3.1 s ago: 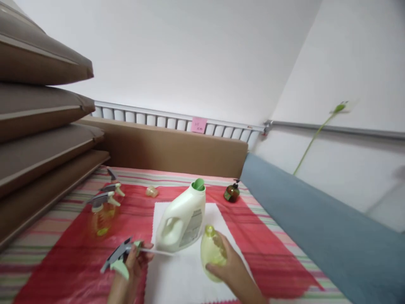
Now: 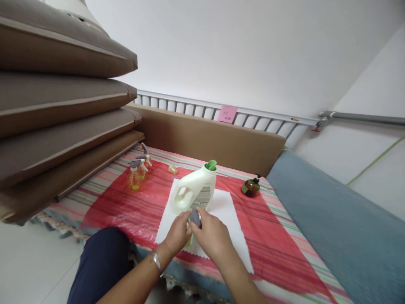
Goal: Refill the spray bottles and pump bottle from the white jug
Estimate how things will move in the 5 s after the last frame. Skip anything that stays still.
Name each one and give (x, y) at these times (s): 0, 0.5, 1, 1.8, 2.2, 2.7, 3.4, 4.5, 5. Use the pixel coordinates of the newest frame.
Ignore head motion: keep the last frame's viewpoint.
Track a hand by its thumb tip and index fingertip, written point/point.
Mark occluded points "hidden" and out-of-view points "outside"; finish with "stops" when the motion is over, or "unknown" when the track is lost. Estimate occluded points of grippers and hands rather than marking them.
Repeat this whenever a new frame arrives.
yellow translucent spray bottle: (189, 236) (186, 233) (184, 235) (185, 233) (185, 234) (187, 236) (185, 234) (186, 235) (134, 199)
gray and green trigger spray head: (196, 217) (190, 214) (192, 213) (192, 214) (194, 213) (194, 214) (193, 214) (193, 215) (130, 183)
left hand: (194, 224)/(197, 218) (199, 227)/(193, 212) (198, 225)/(196, 215) (198, 225)/(198, 214) (198, 226)/(198, 213) (199, 224)/(195, 212) (197, 226)/(198, 215) (197, 226)/(196, 216) (136, 189)/(134, 182)
right hand: (194, 221)/(195, 209) (199, 219)/(192, 210) (199, 218)/(192, 210) (200, 217)/(194, 209) (202, 218)/(194, 209) (202, 219)/(196, 209) (200, 219)/(194, 210) (199, 221)/(194, 210) (219, 235)/(223, 222)

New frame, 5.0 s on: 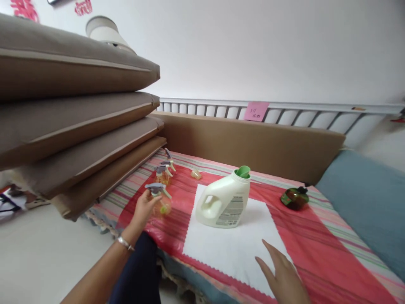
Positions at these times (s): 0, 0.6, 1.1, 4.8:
yellow translucent spray bottle: (161, 205) (152, 195) (153, 193) (158, 187)
gray and green trigger spray head: (157, 189) (152, 181) (153, 179) (157, 172)
left hand: (162, 196)/(160, 189) (156, 189)/(151, 183) (161, 196)/(151, 187) (177, 229)/(179, 221)
right hand: (258, 256)/(262, 240) (264, 270)/(266, 257) (264, 271)/(265, 258) unknown

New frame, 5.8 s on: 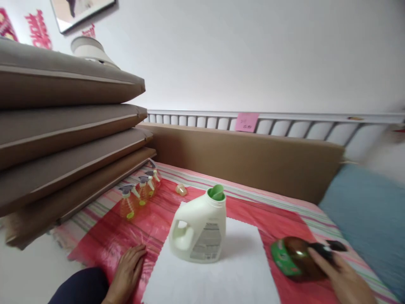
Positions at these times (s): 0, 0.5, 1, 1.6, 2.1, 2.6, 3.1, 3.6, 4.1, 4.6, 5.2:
white jug with green spout: (201, 228) (201, 228) (208, 238) (202, 262) (193, 272) (183, 244) (182, 240) (206, 237) (207, 237) (212, 234) (212, 234)
dark green round bottle: (299, 258) (253, 301) (256, 303) outside outside outside outside outside (255, 299) (253, 294) outside
black pump head with tube: (329, 250) (256, 271) (264, 279) (282, 285) (281, 289) (279, 287) (278, 286) (259, 282) (254, 275) (249, 264) (230, 283)
left hand: (144, 261)/(147, 252) (165, 234)/(162, 215) (195, 232)/(193, 225) (184, 264)/(183, 253) (174, 275)/(170, 261) (164, 250)/(162, 240) (164, 245)/(161, 234) (187, 235)/(185, 225) (188, 233)/(185, 224) (187, 236)/(179, 216) outside/(256, 296)
right hand: (314, 249)/(307, 242) (253, 288)/(248, 267) (259, 290)/(255, 270) (273, 290)/(269, 273) (271, 291)/(266, 271) (268, 292)/(263, 273) (268, 291)/(263, 271) (255, 294)/(253, 272) outside/(261, 273) outside/(264, 271) outside/(238, 280)

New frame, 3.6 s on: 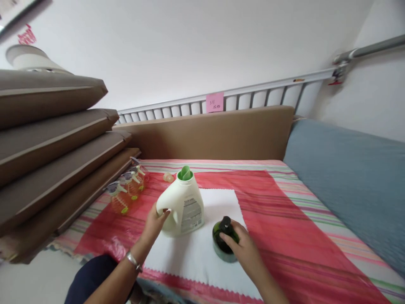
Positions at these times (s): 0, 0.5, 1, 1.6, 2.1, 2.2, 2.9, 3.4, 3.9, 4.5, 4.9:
dark green round bottle: (226, 241) (225, 237) (222, 234) (210, 251) (208, 249) (209, 248) (207, 248) (205, 248) (205, 250) stops
black pump head with tube: (226, 225) (223, 221) (217, 215) (200, 230) (201, 230) (201, 228) (199, 227) (196, 225) (195, 232) stops
left hand: (169, 209)/(167, 203) (169, 208)/(168, 202) (168, 209)/(161, 197) (213, 239)/(218, 232) (210, 241)/(212, 229) (209, 238)/(206, 227) (209, 240)/(208, 230) (209, 239)/(206, 221) (209, 242)/(209, 231) (206, 238)/(202, 230) (204, 241)/(205, 229)
right hand: (222, 233)/(223, 220) (223, 247)/(229, 219) (220, 247)/(229, 217) (209, 268)/(210, 228) (207, 268)/(212, 227) (206, 267)/(212, 226) (203, 269)/(210, 227) (202, 268)/(211, 226) (201, 269)/(208, 227) (198, 271)/(206, 226) (199, 271)/(205, 227)

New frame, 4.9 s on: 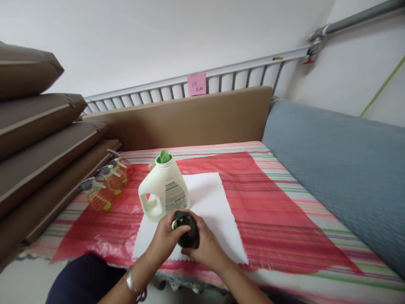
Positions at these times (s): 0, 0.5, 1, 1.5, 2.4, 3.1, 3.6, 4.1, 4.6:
white jug with green spout: (165, 187) (165, 187) (165, 187) (164, 192) (193, 187) (194, 186) (193, 187) (196, 187) (197, 187)
dark green round bottle: (187, 233) (191, 227) (200, 222) (207, 215) (273, 183) (257, 165) (252, 164) stops
black pump head with tube: (182, 218) (133, 213) (144, 221) stops
left hand: (188, 225)/(188, 214) (133, 208)/(133, 210) (141, 225)/(143, 223) (148, 196)/(147, 186) (181, 177)/(183, 177) (182, 176)/(185, 175) (182, 177)/(187, 175) stops
right hand: (185, 252)/(190, 212) (189, 242)/(195, 207) (198, 232)/(205, 203) (204, 223)/(214, 197) (266, 195)/(280, 165) (267, 175)/(247, 154) (264, 170)/(241, 153) stops

